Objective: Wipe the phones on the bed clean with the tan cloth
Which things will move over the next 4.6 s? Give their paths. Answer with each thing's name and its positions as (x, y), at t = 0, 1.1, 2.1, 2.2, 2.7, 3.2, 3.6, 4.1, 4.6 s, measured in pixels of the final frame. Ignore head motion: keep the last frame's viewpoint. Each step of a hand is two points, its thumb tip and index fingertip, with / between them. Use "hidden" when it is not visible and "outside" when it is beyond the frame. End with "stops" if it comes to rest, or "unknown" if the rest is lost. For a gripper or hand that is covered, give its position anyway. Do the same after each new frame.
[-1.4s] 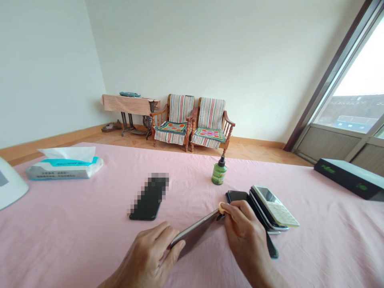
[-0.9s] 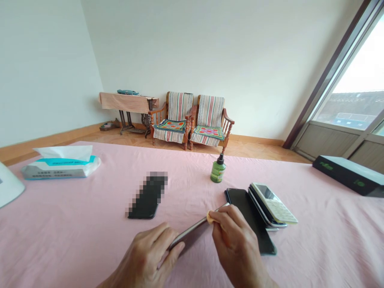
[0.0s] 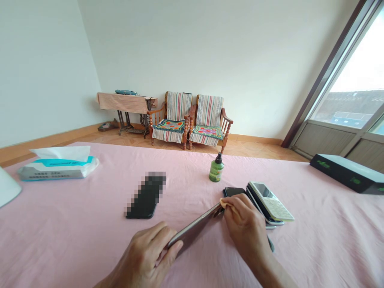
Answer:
tan cloth: (223, 204) (210, 209) stops
left hand: (174, 240)/(175, 250) (175, 236)/(173, 248) (175, 237)/(173, 249) (176, 237)/(173, 249) (174, 236)/(164, 253) stops
right hand: (226, 208)/(219, 207) (216, 213)/(207, 209) stops

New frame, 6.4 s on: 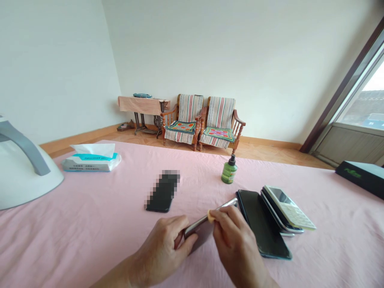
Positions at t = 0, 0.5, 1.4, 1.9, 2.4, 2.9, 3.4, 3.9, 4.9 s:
gold smartphone: (203, 228) (206, 226) (210, 215) (210, 216) (207, 219) (207, 218) (206, 215) (206, 214) (204, 219)
tan cloth: (211, 216) (215, 215) (199, 222) (197, 224) (233, 204) (242, 208) (241, 225) (236, 213) (223, 248)
left hand: (191, 232)/(182, 244) (192, 233)/(183, 245) (192, 227)/(180, 238) (194, 227)/(180, 241) (188, 228)/(178, 240) (187, 226)/(177, 238) (186, 229)/(183, 232) (189, 227)/(185, 233) (195, 235)/(196, 226)
right hand: (219, 222)/(209, 216) (222, 220)/(212, 215) (210, 229)/(200, 220) (202, 237)/(190, 222) (236, 211)/(228, 205) (242, 203)/(236, 198) (241, 207)/(234, 209) (237, 204)/(231, 202) (234, 251)/(225, 240)

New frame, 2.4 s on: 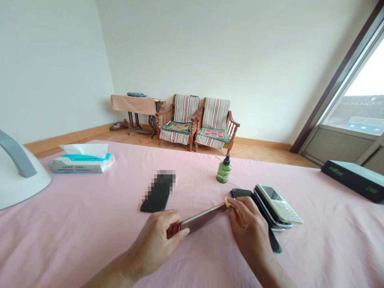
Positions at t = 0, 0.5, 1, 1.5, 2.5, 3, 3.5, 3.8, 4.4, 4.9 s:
gold smartphone: (203, 218) (203, 217) (202, 215) (201, 214) (200, 218) (200, 215) (210, 203) (211, 210) (212, 209) (214, 210)
tan cloth: (228, 203) (236, 206) (235, 223) (231, 212) (218, 245) (199, 249) (237, 211) (232, 213) (226, 219) (222, 224)
left hand: (184, 228)/(173, 240) (183, 226)/(173, 238) (182, 229)/(178, 233) (184, 227)/(181, 233) (190, 234)/(191, 225) (191, 226)/(196, 220) (205, 209)/(207, 207) (203, 222)/(209, 217) (207, 220)/(213, 216) (210, 219)/(216, 218)
right hand: (230, 210)/(223, 204) (236, 201)/(230, 197) (235, 206)/(229, 208) (231, 203)/(226, 201) (229, 247)/(220, 237) (211, 254)/(200, 244) (246, 221)/(238, 208) (240, 222)/(232, 210) (232, 228)/(223, 219) (232, 229)/(221, 226)

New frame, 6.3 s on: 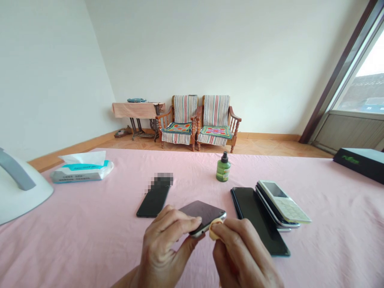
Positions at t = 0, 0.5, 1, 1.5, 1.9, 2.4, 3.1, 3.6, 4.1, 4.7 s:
gold smartphone: (202, 214) (200, 215) (201, 216) (202, 216) (201, 217) (187, 204) (155, 216) (198, 220) (203, 225) (194, 222)
tan cloth: (214, 230) (220, 233) (202, 237) (201, 237) (200, 240) (228, 235) (225, 236) (224, 233) (212, 211) (207, 214)
left hand: (198, 227)/(204, 228) (197, 224)/(200, 223) (197, 225)/(201, 223) (196, 227)/(203, 226) (195, 227)/(202, 226) (181, 212)/(181, 208) (142, 217)/(131, 233) (187, 246)/(187, 254) (191, 243)/(195, 255) (185, 234)/(183, 244)
right hand: (221, 237)/(209, 234) (227, 239)/(216, 236) (211, 245)/(201, 240) (212, 245)/(202, 240) (212, 246)/(201, 241) (229, 216)/(224, 214) (222, 222)/(216, 221) (225, 218)/(217, 218) (215, 219)/(205, 216) (214, 217)/(205, 216)

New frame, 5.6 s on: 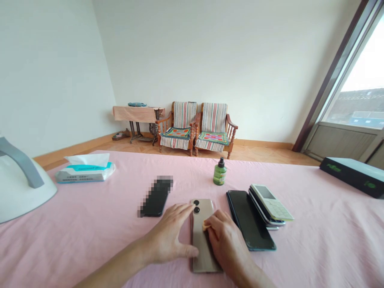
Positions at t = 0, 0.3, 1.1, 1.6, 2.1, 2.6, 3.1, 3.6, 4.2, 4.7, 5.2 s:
tan cloth: (205, 226) (202, 218) (203, 210) (200, 206) (201, 211) (200, 206) (201, 205) (199, 201) (195, 201) stops
right hand: (213, 225)/(205, 229) (208, 218)/(202, 227) (208, 208)/(202, 214) (207, 208)/(199, 214) (207, 209)/(200, 214) (206, 208)/(200, 213) (207, 205)/(199, 209) (204, 200)/(198, 205) (201, 199)/(195, 204) (201, 200)/(194, 205) (200, 202)/(193, 207)

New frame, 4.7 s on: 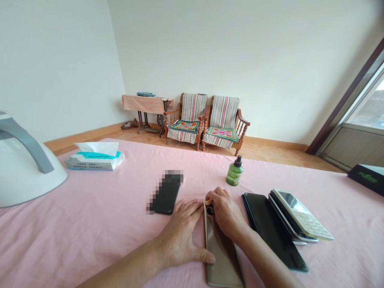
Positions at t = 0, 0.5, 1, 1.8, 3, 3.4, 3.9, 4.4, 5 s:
tan cloth: (208, 202) (207, 204) (206, 207) (216, 222) (216, 218) (210, 211) (209, 213) (208, 216) (210, 207)
right hand: (214, 200)/(206, 204) (213, 202)/(205, 206) (213, 204)/(205, 211) (225, 219)/(216, 227) (222, 217)/(213, 224) (216, 212)/(209, 221) (216, 212)/(208, 221) (215, 214)/(207, 222) (216, 206)/(209, 213)

